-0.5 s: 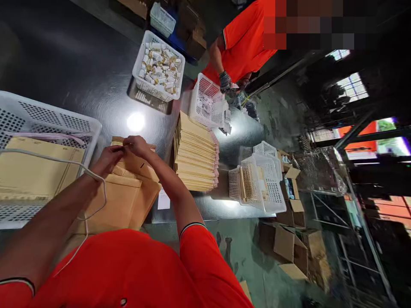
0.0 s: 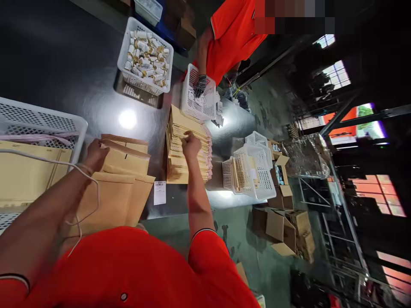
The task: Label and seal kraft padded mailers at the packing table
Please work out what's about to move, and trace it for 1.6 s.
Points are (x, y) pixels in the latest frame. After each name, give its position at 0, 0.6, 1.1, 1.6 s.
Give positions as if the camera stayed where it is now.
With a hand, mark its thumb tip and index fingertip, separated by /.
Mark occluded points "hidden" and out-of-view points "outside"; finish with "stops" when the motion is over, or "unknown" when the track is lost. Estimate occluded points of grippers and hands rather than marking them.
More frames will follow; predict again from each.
small kraft padded mailer: (126, 160) (124, 159) (126, 158) (118, 153)
adhesive backing strip: hidden (157, 153) (152, 158) (142, 140)
right hand: (181, 137)/(181, 136) (138, 152)/(133, 151) (136, 167)/(129, 167) (117, 134)/(114, 131)

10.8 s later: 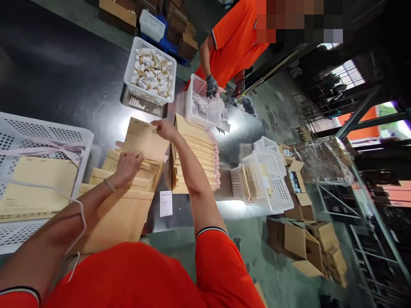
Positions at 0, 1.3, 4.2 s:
small kraft padded mailer: (145, 141) (141, 152) hidden
left hand: (137, 163)/(141, 163) (136, 162)/(138, 166) (127, 173)/(131, 161)

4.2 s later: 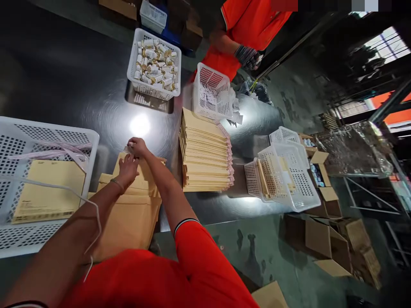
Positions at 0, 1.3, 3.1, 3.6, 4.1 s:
printed kraft padded mailer: (51, 190) (51, 190) hidden outside (139, 118)
adhesive backing strip: hidden (171, 159) (33, 160) (49, 155) hidden
left hand: (136, 172)/(139, 160) (140, 176)/(145, 170) unknown
right hand: (128, 141)/(130, 145) (151, 162)/(147, 161) (42, 167)/(41, 159) (50, 183)/(45, 166) (164, 122)/(163, 119)

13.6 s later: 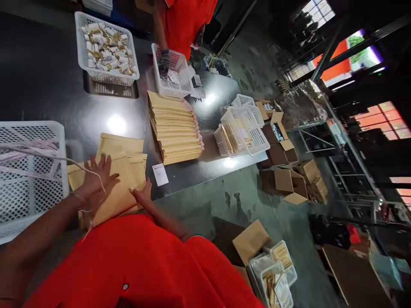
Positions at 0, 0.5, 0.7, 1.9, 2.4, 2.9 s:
stack of large kraft mailers: (110, 188) (115, 181) stops
white paper label slips: (161, 175) (160, 173) (158, 174) (74, 239) (25, 301) (34, 292)
left hand: (112, 171)/(104, 157) (127, 158)/(120, 142) (95, 156)/(79, 138) (65, 244)/(31, 242) (5, 300)/(8, 297) (8, 288)/(8, 285)
right hand: (130, 191)/(145, 178) (147, 174)/(152, 171) (158, 177)/(164, 172) (92, 210)/(101, 210) (21, 265)/(45, 257) (41, 273)/(60, 245)

